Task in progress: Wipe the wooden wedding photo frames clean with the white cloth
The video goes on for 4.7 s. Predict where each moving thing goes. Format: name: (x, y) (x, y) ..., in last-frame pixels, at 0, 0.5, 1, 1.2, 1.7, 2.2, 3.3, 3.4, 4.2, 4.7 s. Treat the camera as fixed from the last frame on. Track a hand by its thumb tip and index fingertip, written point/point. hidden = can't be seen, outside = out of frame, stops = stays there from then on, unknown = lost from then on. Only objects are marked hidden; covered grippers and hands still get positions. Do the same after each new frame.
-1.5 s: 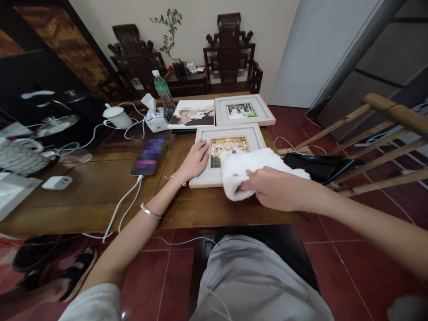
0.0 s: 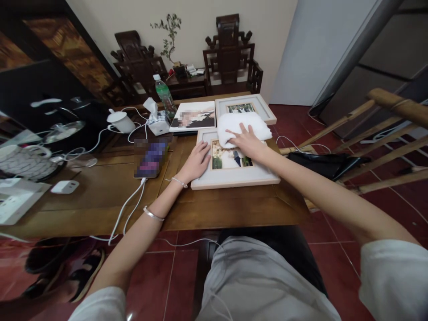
folded white cloth: (242, 128) (244, 172) (243, 127) (247, 151) (227, 150) (237, 123) (271, 126) (272, 127) (235, 163) (291, 156)
left hand: (210, 155)/(213, 147) (211, 155)/(213, 146) (211, 155)/(213, 147) (211, 155)/(213, 146) (199, 141)/(205, 136) (209, 155)/(211, 144) (201, 157)/(211, 147) (201, 157)/(211, 146) (203, 153)/(211, 146) (206, 154)/(212, 148)
right hand: (240, 145)/(227, 143) (248, 190)/(229, 193) (241, 146)/(227, 144) (245, 169)/(229, 169) (221, 169)/(211, 168) (229, 136)/(224, 137) (266, 136)/(255, 134) (265, 139)/(256, 140) (223, 182)/(220, 184) (279, 174)/(269, 178)

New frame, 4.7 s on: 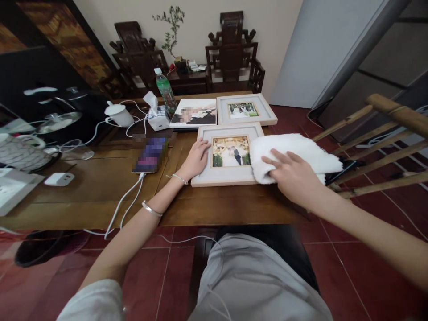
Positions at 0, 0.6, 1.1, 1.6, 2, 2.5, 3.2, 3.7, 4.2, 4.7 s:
folded white cloth: (291, 156) (258, 124) (264, 170) (249, 126) (261, 166) (253, 128) (248, 168) (241, 131) (236, 165) (226, 130)
left hand: (206, 152)/(212, 146) (206, 152)/(212, 146) (206, 152)/(212, 146) (206, 152)/(211, 144) (207, 152)/(211, 145) (207, 152)/(211, 145) (208, 152)/(213, 143) (208, 151)/(212, 142) (208, 146)/(213, 143) (210, 144)/(209, 133)
right hand: (278, 174)/(268, 177) (247, 136)/(242, 134) (263, 188)/(246, 191) (244, 141)/(235, 139) (260, 183)/(246, 188) (248, 144)/(236, 138) (246, 184)/(231, 187) (235, 147)/(225, 146) (230, 183)/(218, 184) (212, 144)/(209, 144)

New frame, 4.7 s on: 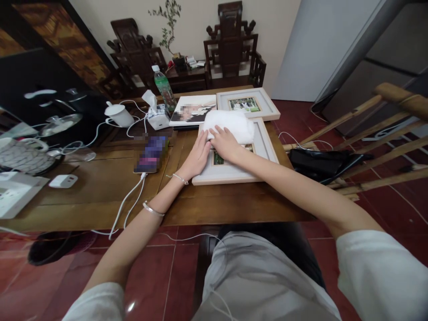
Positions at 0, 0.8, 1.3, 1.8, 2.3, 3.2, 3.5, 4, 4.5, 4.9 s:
folded white cloth: (227, 127) (231, 162) (272, 163) (272, 160) (275, 130) (228, 119) (227, 120) (277, 125) (262, 146) (254, 129)
left hand: (211, 142)/(210, 130) (211, 141)/(211, 135) (208, 148)/(212, 140) (210, 151)/(214, 142) stops
right hand: (213, 142)/(210, 142) (215, 181)/(214, 185) (260, 181)/(247, 179) (264, 182)/(247, 179) (272, 144)/(256, 141) (222, 137)/(212, 136) (216, 132)/(213, 133) (269, 137)/(260, 141) (268, 158)/(246, 158) (245, 144)/(239, 144)

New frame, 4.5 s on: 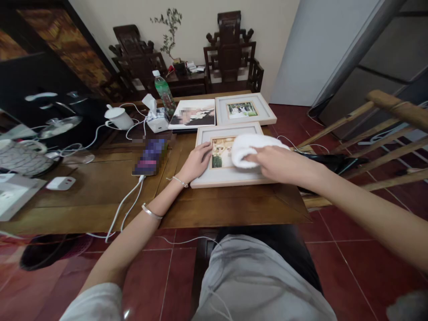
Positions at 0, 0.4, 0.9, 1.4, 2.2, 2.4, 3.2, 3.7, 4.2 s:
folded white cloth: (259, 150) (251, 133) (251, 164) (249, 134) (225, 132) (227, 142) (215, 127) (270, 120) (288, 163)
left hand: (211, 153)/(215, 148) (210, 153)/(215, 148) (211, 154)/(214, 146) (211, 154)/(214, 146) (208, 146)/(208, 132) (207, 145)/(208, 132) (214, 147)/(217, 152) (213, 149)/(217, 147) (211, 149)/(216, 147)
right hand: (264, 162)/(243, 161) (243, 148)/(237, 148) (251, 181)/(233, 180) (244, 150)/(233, 146) (217, 149)/(210, 147) (217, 159)/(210, 158) (209, 140)/(204, 142) (262, 132)/(255, 134) (283, 183)/(264, 181)

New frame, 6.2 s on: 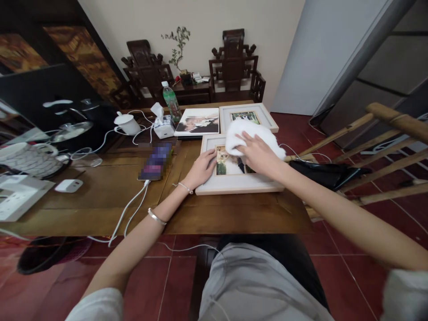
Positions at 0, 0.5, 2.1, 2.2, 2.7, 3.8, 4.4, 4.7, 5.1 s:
folded white cloth: (253, 140) (237, 131) (293, 175) (285, 177) (255, 133) (246, 146) (232, 150) (230, 131) (272, 131)
left hand: (217, 160)/(220, 154) (217, 160)/(221, 158) (216, 160)/(220, 154) (216, 160)/(220, 154) (216, 160)/(220, 154) (214, 159)/(218, 153) (210, 151)/(211, 141) (213, 159)/(215, 148) (212, 161)/(219, 152)
right hand: (248, 153)/(233, 149) (229, 143)/(225, 143) (285, 190)/(268, 194) (281, 191)/(262, 194) (248, 148)/(240, 145) (242, 159)/(228, 158) (225, 164)/(216, 163) (220, 144)/(216, 144) (261, 141)/(253, 143)

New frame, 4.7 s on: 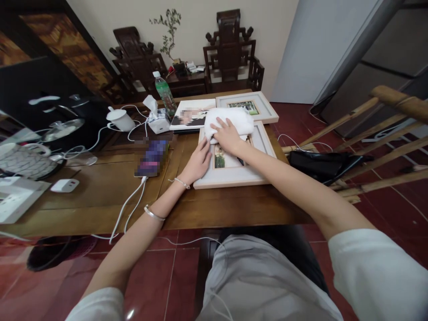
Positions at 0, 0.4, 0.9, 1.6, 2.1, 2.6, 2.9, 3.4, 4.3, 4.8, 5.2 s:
folded white cloth: (228, 123) (272, 121) (295, 157) (293, 157) (229, 163) (227, 136) (227, 154) (233, 143) (261, 121) (280, 164) (254, 126)
left hand: (212, 153)/(214, 141) (211, 155)/(217, 146) (211, 154)/(217, 146) (211, 154)/(215, 146) (202, 138)/(212, 137) (208, 148)/(205, 129) (190, 139)/(205, 127) (215, 149)/(213, 137) (217, 154)/(221, 150) (215, 153)/(218, 147) (212, 154)/(214, 145)
right hand: (219, 136)/(214, 137) (261, 132)/(253, 134) (279, 178)/(270, 181) (280, 175)/(270, 178) (217, 183)/(213, 184) (211, 151)/(205, 148) (215, 176)/(208, 172) (224, 155)/(216, 156) (254, 133)/(245, 129) (287, 178)/(264, 186) (249, 139)/(241, 138)

